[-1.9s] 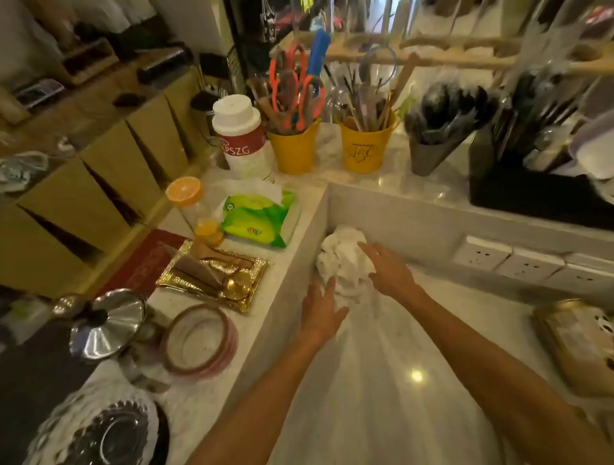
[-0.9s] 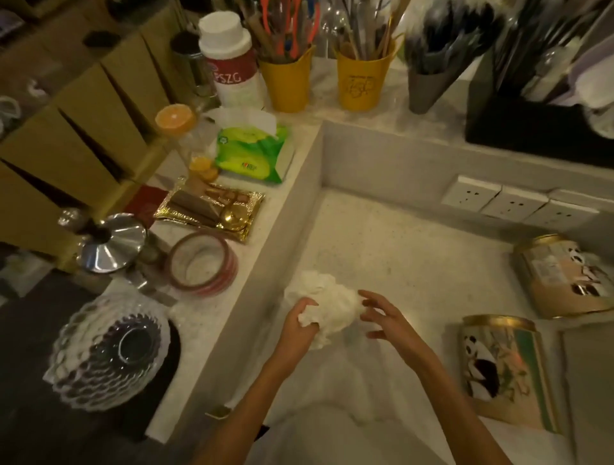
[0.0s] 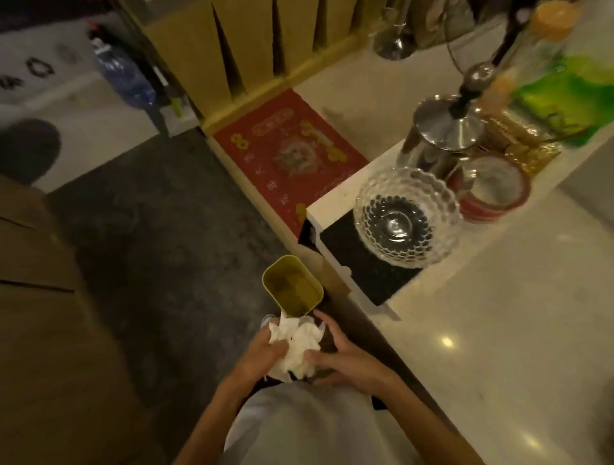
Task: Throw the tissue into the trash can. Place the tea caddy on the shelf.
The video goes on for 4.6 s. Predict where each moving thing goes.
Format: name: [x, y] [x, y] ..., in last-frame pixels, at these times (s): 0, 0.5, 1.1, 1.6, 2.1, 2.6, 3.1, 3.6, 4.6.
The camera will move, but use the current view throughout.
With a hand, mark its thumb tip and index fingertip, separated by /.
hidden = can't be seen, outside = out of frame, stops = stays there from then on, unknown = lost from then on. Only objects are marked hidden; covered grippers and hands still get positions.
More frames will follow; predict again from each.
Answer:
crumpled white tissue: [295, 345] [273, 292] [294, 286] stops
left hand: [290, 340]/[290, 329] [249, 271]/[248, 276] [277, 291]/[283, 285] [236, 280]/[241, 280] [302, 377]/[310, 374] outside outside/[603, 458] outside outside
right hand: [301, 354]/[308, 316] [258, 275]/[264, 270] [292, 302]/[294, 297] [265, 296]/[266, 302] [336, 427]/[343, 411] outside outside outside outside

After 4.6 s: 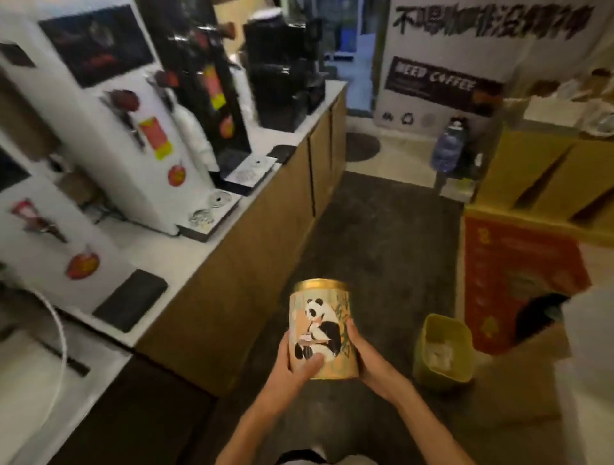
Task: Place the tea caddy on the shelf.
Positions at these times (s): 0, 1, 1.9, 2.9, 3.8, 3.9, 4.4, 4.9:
gold panda tea caddy with green stripe: [322, 329] outside outside outside outside outside outside outside
left hand: [329, 357]/[306, 327] outside outside outside outside outside outside outside
right hand: [343, 322]/[326, 326] outside outside outside outside outside outside outside

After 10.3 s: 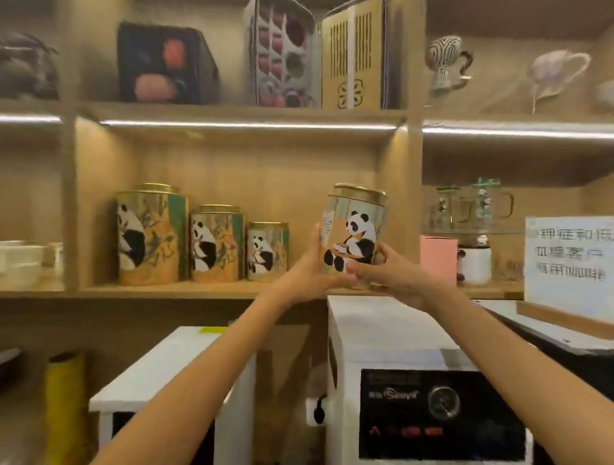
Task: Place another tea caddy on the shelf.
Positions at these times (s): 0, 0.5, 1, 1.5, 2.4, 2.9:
small gold panda tea caddy: [352, 235] [323, 253] [322, 250] [317, 252] stops
left hand: [359, 279]/[320, 220] [329, 277]/[301, 246] [324, 271]/[303, 256] [327, 272]/[302, 259] [319, 271]/[299, 260] [317, 270]/[300, 261]
right hand: [343, 270]/[353, 246] [318, 272]/[335, 253] [316, 267]/[331, 247] [322, 261]/[332, 250] [327, 263]/[329, 257] [328, 264]/[329, 259]

